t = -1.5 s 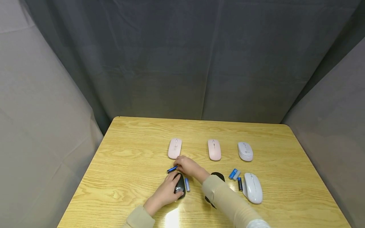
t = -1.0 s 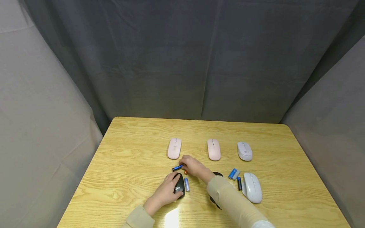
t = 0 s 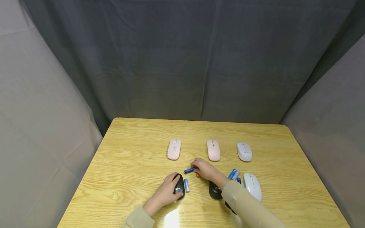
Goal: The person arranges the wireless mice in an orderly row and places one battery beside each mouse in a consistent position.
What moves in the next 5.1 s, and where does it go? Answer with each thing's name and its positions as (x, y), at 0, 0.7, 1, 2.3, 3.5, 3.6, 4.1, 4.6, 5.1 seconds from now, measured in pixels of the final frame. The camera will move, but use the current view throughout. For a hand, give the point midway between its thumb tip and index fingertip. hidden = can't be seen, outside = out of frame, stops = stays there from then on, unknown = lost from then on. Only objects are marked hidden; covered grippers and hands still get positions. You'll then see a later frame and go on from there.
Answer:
black wireless mouse: (179, 186) (179, 186) (179, 186) (179, 186) (178, 185) (178, 185) (177, 185) (174, 176) (173, 175)
right hand: (197, 168) (201, 170) (201, 170) (200, 170) (215, 173) (216, 174) (217, 178) stops

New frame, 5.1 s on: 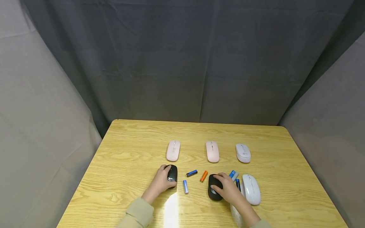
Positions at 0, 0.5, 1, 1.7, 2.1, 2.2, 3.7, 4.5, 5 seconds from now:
dark blue and black battery: (192, 173) (192, 173) (192, 173) (192, 173) (192, 173) (192, 173) (193, 171) (186, 147) hidden
left hand: (179, 172) (179, 172) (179, 172) (186, 162) (194, 164) (196, 165) (198, 170) (191, 148) (188, 148)

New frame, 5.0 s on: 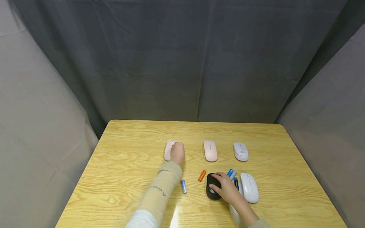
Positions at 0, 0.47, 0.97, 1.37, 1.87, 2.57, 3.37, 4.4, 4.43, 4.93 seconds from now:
left hand: (186, 148) (188, 149) (189, 151) (189, 151) (190, 148) (203, 158) (205, 172) (191, 181) stops

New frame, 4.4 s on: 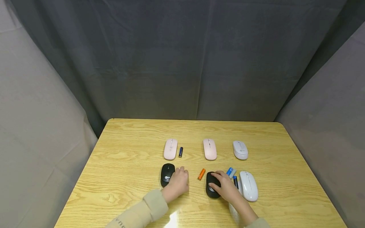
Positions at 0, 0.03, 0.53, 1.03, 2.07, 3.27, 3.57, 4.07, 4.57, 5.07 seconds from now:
left hand: (190, 180) (190, 180) (190, 181) (188, 178) (188, 170) (189, 171) (189, 170) (187, 162) (178, 165) (176, 169)

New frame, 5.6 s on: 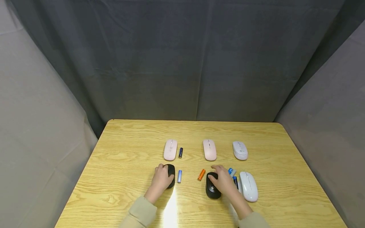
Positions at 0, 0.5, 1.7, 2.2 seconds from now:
orange battery: (201, 175) (201, 175) (199, 167) (216, 145)
right hand: (214, 170) (207, 167) (204, 164) (219, 144)

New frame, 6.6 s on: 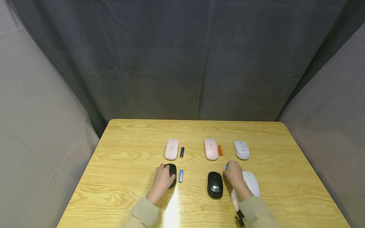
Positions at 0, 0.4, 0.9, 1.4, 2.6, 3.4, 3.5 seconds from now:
bright blue battery: (227, 167) (226, 167) (227, 163) (226, 172) (226, 182) (227, 185) (227, 185)
right hand: (232, 170) (231, 168) (231, 162) (230, 170) (230, 180) (236, 166) (237, 165)

